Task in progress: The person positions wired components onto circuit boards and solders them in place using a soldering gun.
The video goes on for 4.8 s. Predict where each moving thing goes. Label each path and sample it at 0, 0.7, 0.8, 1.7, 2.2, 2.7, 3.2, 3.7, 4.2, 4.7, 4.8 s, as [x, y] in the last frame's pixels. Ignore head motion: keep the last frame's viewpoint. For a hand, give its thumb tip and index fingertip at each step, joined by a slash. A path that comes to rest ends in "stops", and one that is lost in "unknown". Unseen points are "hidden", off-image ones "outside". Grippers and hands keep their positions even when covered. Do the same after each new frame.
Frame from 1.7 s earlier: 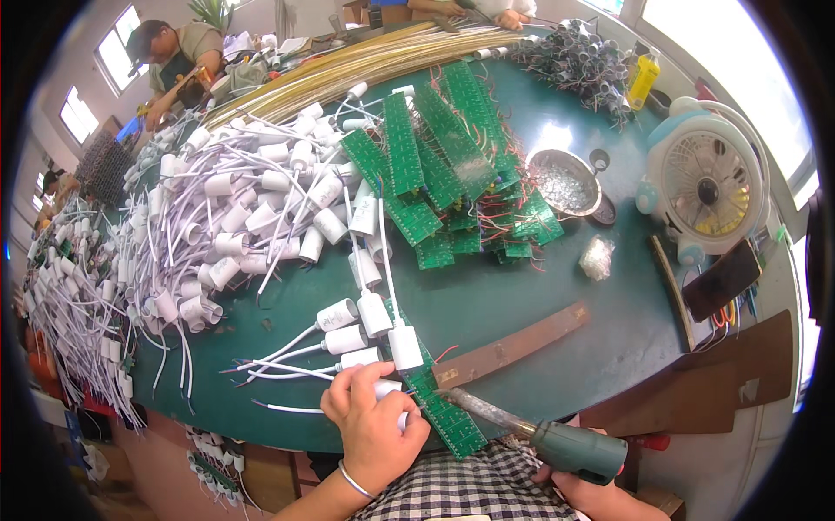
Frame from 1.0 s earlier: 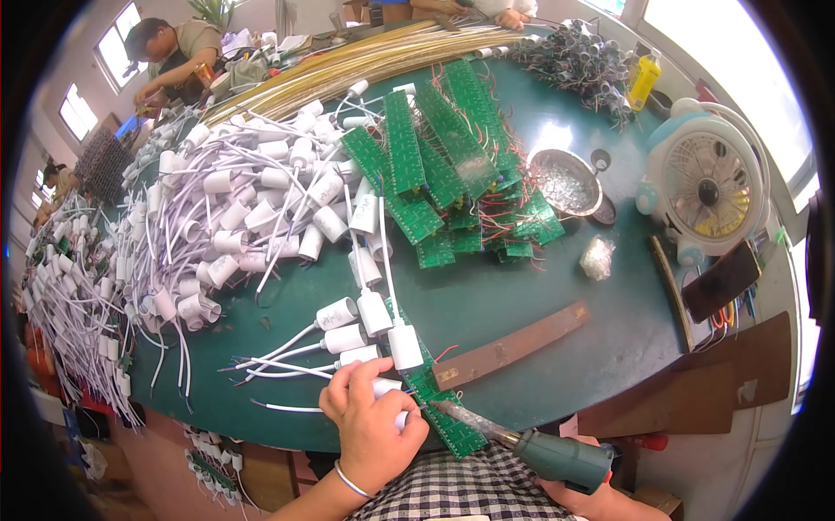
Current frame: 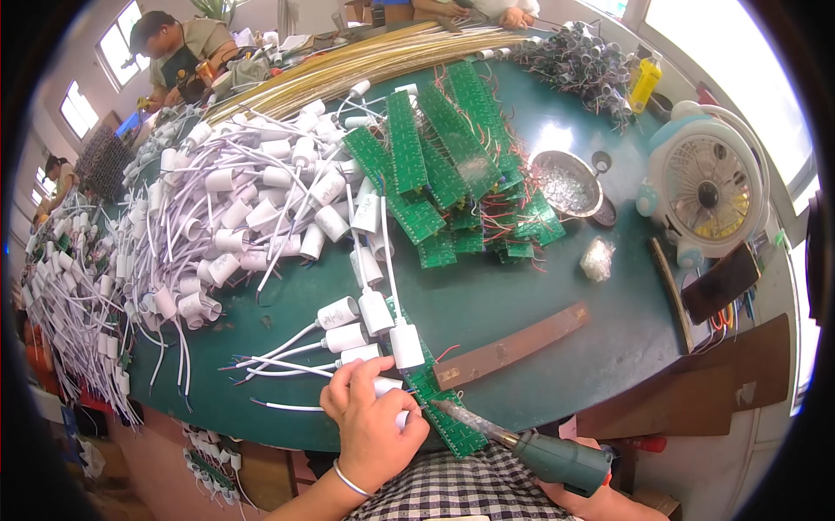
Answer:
green soldering gun: [551, 456] [550, 458] [558, 455] [562, 448] [670, 324] [758, 140] hidden [656, 219] [658, 348] [593, 434] [591, 429]
white wired socket: hidden hidden hidden hidden hidden hidden hidden hidden [249, 327] [405, 454] [390, 454]
left hand: [409, 417]/[407, 415] [410, 418]/[409, 417] [410, 419]/[409, 417] [410, 417]/[407, 418] [402, 410]/[397, 408] [420, 398]/[412, 399] [430, 390]/[422, 387] [272, 342]/[251, 319] [267, 342]/[243, 314] [404, 450]/[407, 444] [393, 447]/[393, 443]
right hand: [537, 474]/[540, 445] [536, 478]/[543, 446] [538, 475]/[545, 443] [538, 472]/[543, 443] [639, 350]/[649, 317] [750, 159]/[752, 149] unknown

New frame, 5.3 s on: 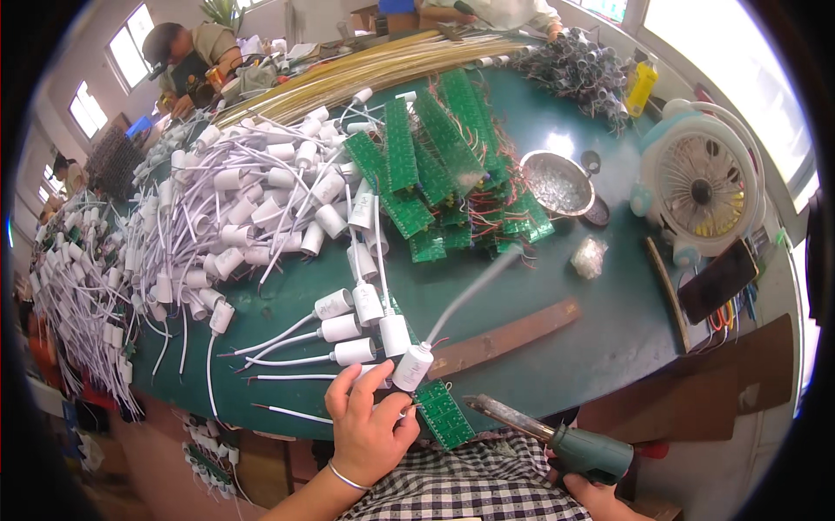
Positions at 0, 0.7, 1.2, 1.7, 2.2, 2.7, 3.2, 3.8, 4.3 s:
green soldering gun: [579, 449] [554, 456] [546, 459] [563, 453] [558, 455] [550, 462] [544, 464] [560, 459] [568, 445]
white wired socket: [398, 423] [400, 425] [401, 425] [399, 428] [397, 431] [401, 429] [402, 429] [402, 429] [399, 405]
right hand: [565, 477]/[563, 444] [534, 475]/[542, 450] [529, 477]/[532, 451] [550, 474]/[546, 454] [545, 479]/[541, 457] [536, 480]/[532, 469] [532, 480]/[530, 471] [541, 478]/[545, 455] [553, 454]/[546, 444]

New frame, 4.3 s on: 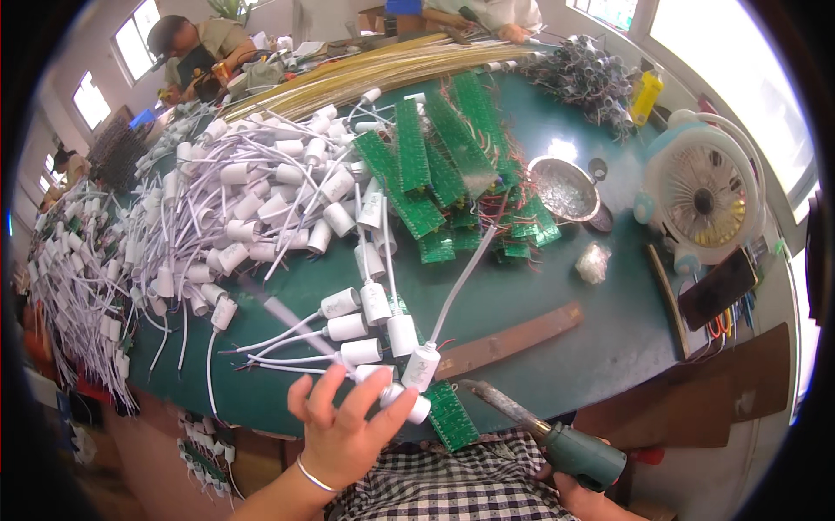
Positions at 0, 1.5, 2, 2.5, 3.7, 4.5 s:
green soldering gun: [571, 449] [580, 454] [565, 475] [553, 476] [576, 462] [573, 467]
white wired socket: [223, 313] [408, 447] [412, 442] [416, 438] [416, 439] hidden
left hand: [387, 408]/[406, 395] [415, 445]/[417, 436] [418, 434]/[417, 434] [421, 433]/[419, 435] [422, 434]/[418, 432] [424, 440]/[423, 436]
right hand: [556, 458]/[549, 448] [562, 476]/[557, 452] [551, 489]/[548, 481] [538, 492]/[537, 480] [556, 481]/[557, 460] [556, 485]/[551, 470]

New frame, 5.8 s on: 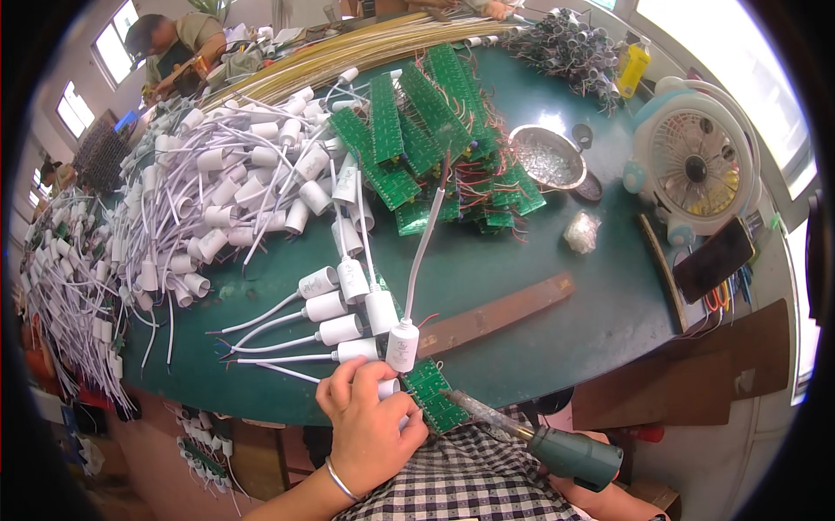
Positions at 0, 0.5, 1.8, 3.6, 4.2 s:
green soldering gun: [562, 452] [562, 450] [550, 457] [628, 307] [627, 306]
white wired socket: [402, 422] [400, 428] [400, 422] [390, 423] [400, 395]
left hand: [411, 419]/[406, 419] [408, 424]/[403, 421] [411, 420]/[406, 416] [394, 442]/[381, 420] [366, 407]/[388, 373]
right hand: [546, 466]/[544, 459] [545, 465]/[542, 456] [537, 472]/[537, 461] [621, 333]/[613, 309] [624, 329]/[617, 304]

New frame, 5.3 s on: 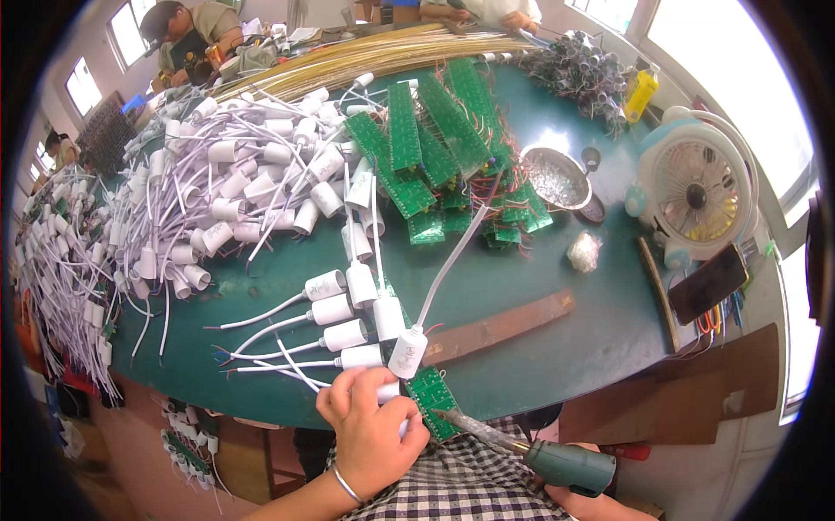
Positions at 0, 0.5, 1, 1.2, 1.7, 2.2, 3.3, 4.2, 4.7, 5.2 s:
green soldering gun: [560, 464] [551, 464] [573, 454] [570, 451] [575, 444] [605, 412] [593, 424] [585, 428] [578, 469] [571, 475]
white wired socket: [402, 427] [405, 427] [404, 428] [404, 428] [383, 424] [404, 406] [401, 412] [419, 394] stops
white wired socket: hidden hidden hidden hidden hidden hidden [339, 419] [380, 441] [398, 452] [409, 450]
right hand: [538, 479]/[549, 450] [531, 485]/[550, 447] [550, 466]/[559, 440] [548, 464]/[554, 439] [552, 470]/[548, 441] [580, 437]/[568, 419] [576, 451]/[565, 427] [573, 461]/[552, 435] [553, 489]/[561, 459] [542, 490]/[551, 460]

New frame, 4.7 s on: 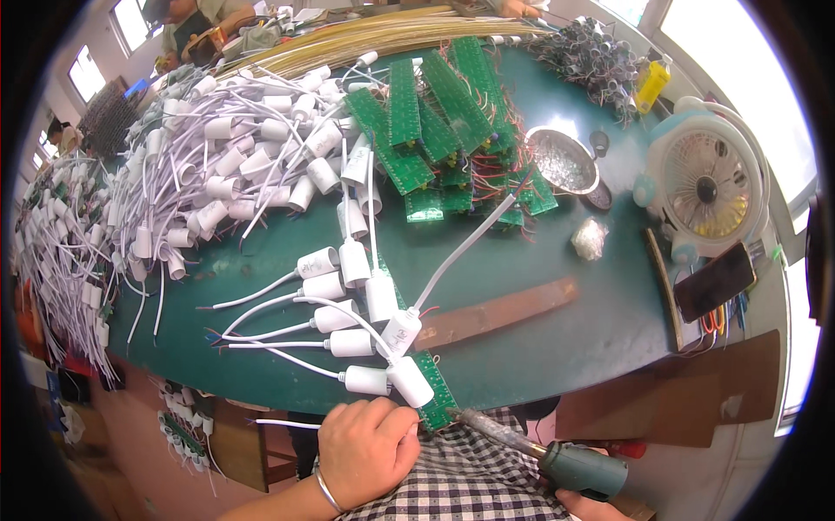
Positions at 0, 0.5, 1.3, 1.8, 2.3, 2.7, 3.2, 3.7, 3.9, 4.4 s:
green soldering gun: [573, 466] [565, 472] [557, 472] [556, 472] [555, 471] [552, 471] [621, 398] [574, 287] [606, 280] [638, 324]
rusty flat metal bar: [498, 314] [498, 314] [498, 314] [498, 314] [498, 314] [498, 314] [498, 314] [474, 319] [490, 310] [500, 279]
white wired socket: [389, 440] [400, 438] [402, 438] [403, 436] [404, 434] [406, 434] [404, 433] [400, 430] stops
right hand: [546, 485]/[556, 455] [535, 486]/[546, 455] [535, 482]/[538, 464] [532, 483]/[539, 462] [534, 479]/[543, 456] [533, 483]/[540, 459] [621, 428]/[590, 393] [584, 312]/[540, 270] [623, 306]/[581, 268] [646, 345]/[620, 319]

